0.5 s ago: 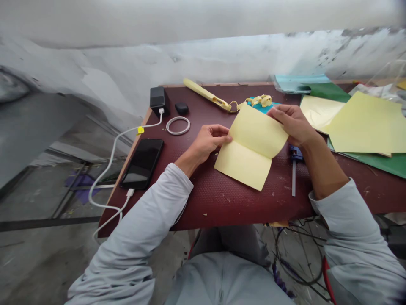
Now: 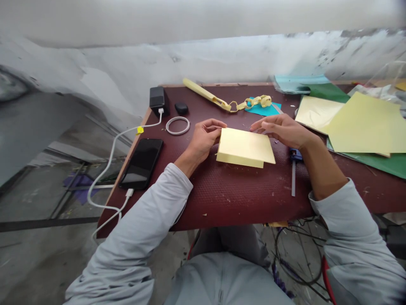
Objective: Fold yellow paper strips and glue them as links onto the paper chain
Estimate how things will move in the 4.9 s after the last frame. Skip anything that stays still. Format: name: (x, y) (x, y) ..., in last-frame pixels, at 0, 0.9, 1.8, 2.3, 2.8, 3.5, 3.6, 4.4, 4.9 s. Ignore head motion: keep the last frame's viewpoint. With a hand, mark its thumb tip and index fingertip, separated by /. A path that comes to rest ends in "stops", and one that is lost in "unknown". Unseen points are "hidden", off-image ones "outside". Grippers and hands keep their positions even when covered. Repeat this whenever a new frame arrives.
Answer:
yellow paper sheet: (245, 147) (246, 139) (230, 118) (249, 134) (228, 116) (230, 135) (230, 135) (236, 129) (244, 140)
left hand: (229, 129)/(225, 128) (244, 132)/(243, 133) (212, 110)/(210, 112) (246, 132)/(244, 132) (198, 103)/(196, 109) (218, 125)/(213, 120) (218, 124)/(212, 121) (223, 110)/(222, 113) (228, 131)/(227, 122)
right hand: (260, 124)/(254, 129) (244, 135)/(241, 133) (270, 112)/(270, 113) (249, 132)/(248, 133) (269, 114)/(270, 116) (237, 149)/(232, 139) (237, 150)/(231, 140) (251, 122)/(252, 125) (260, 114)/(264, 119)

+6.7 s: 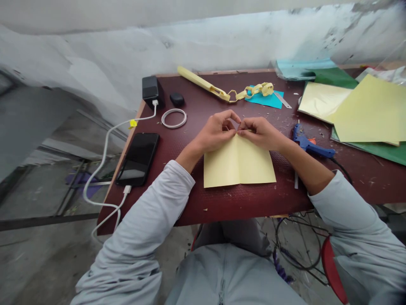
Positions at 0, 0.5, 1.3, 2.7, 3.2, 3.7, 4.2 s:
yellow paper sheet: (239, 161) (240, 160) (242, 153) (236, 122) (232, 114) (232, 113) (237, 116)
left hand: (234, 133)/(241, 125) (241, 129)/(233, 122) (235, 127)/(231, 132) (218, 109)/(215, 111) (203, 98)/(202, 109) (199, 101)/(202, 110) (214, 101)/(211, 109)
right hand: (239, 133)/(242, 136) (239, 130)/(247, 134) (245, 124)/(250, 127) (261, 105)/(260, 105) (260, 108)/(258, 105) (260, 105)/(259, 102) (262, 108)/(265, 109)

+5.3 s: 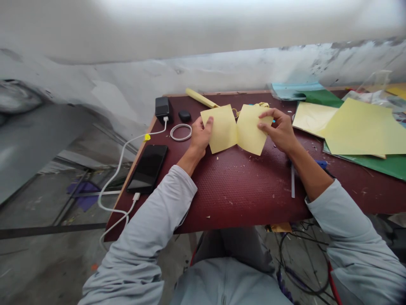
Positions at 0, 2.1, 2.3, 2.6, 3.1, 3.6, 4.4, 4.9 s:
yellow paper sheet: (221, 129) (219, 130) (222, 131) (227, 133) (234, 135) (234, 142) (239, 146) (241, 147)
yellow paper half-sheet: (253, 129) hidden (354, 136) stops
left hand: (214, 116)/(214, 118) (211, 119)/(210, 123) (214, 119)/(213, 122) (219, 119)/(218, 122) (231, 128)/(225, 128) (234, 129)/(234, 126) (242, 134)/(241, 137) (243, 134)/(240, 143)

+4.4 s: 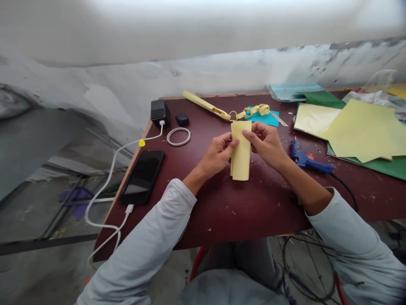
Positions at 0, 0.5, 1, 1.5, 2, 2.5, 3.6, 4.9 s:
yellow paper sheet: (241, 151) (243, 152) (243, 152) (248, 144) (250, 142) (249, 143) (231, 126) (251, 120)
left hand: (244, 139)/(243, 142) (245, 139)/(242, 148) (246, 139)/(242, 148) (250, 149)/(243, 151) (252, 154)/(244, 153) (251, 153)/(243, 153) (235, 134)/(229, 137) (247, 148)/(238, 145)
right hand: (242, 131)/(248, 137) (245, 130)/(246, 138) (246, 131)/(247, 137) (253, 124)/(255, 133) (253, 122)/(257, 132) (252, 123)/(256, 132) (239, 150)/(252, 154) (250, 127)/(261, 135)

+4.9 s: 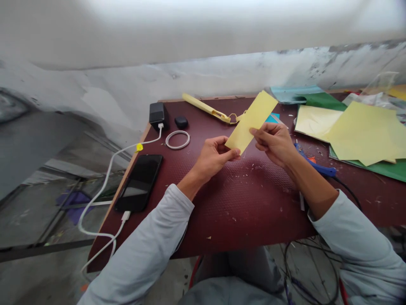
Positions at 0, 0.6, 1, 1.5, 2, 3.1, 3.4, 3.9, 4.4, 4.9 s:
yellow paper sheet: (251, 123) (240, 149) (236, 156) (238, 156) (238, 152) (235, 148) (235, 144) (230, 141) (231, 143) (234, 140)
left hand: (247, 152)/(238, 148) (248, 152)/(243, 149) (246, 151)/(243, 149) (246, 147)/(242, 153) (242, 142)/(238, 150) (240, 141)/(236, 144) (237, 137)/(238, 145) (232, 136)/(234, 143) (228, 135)/(234, 138) (229, 138)/(218, 132)
right hand: (251, 130)/(262, 138) (251, 133)/(259, 139) (252, 130)/(253, 135) (247, 133)/(251, 144) (242, 140)/(250, 147) (238, 148)/(234, 146) (238, 145)/(233, 143) (236, 146)/(228, 139) (235, 147)/(231, 137) (245, 144)/(244, 141)

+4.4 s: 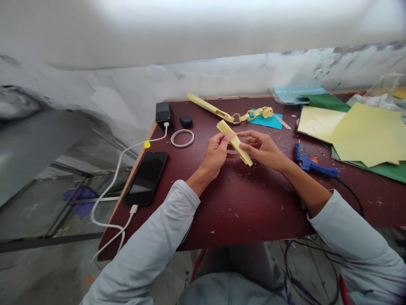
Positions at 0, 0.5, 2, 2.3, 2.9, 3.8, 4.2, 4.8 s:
yellow paper sheet: (235, 142) (238, 140) (247, 142) (249, 141) (258, 140) (259, 137) (257, 134) (252, 134)
left hand: (232, 134)/(237, 137) (233, 137)/(222, 131) (239, 151)/(244, 140) (242, 150)/(245, 139) (253, 149)/(255, 151) (257, 150)/(253, 140) (253, 145)/(250, 134) (249, 146)/(249, 133)
right hand: (238, 147)/(235, 137) (249, 143)/(248, 140) (252, 139)/(252, 129) (253, 134)/(254, 127) (252, 140)/(257, 140) (251, 132)/(260, 142) (250, 134)/(254, 140) (259, 126)/(261, 117)

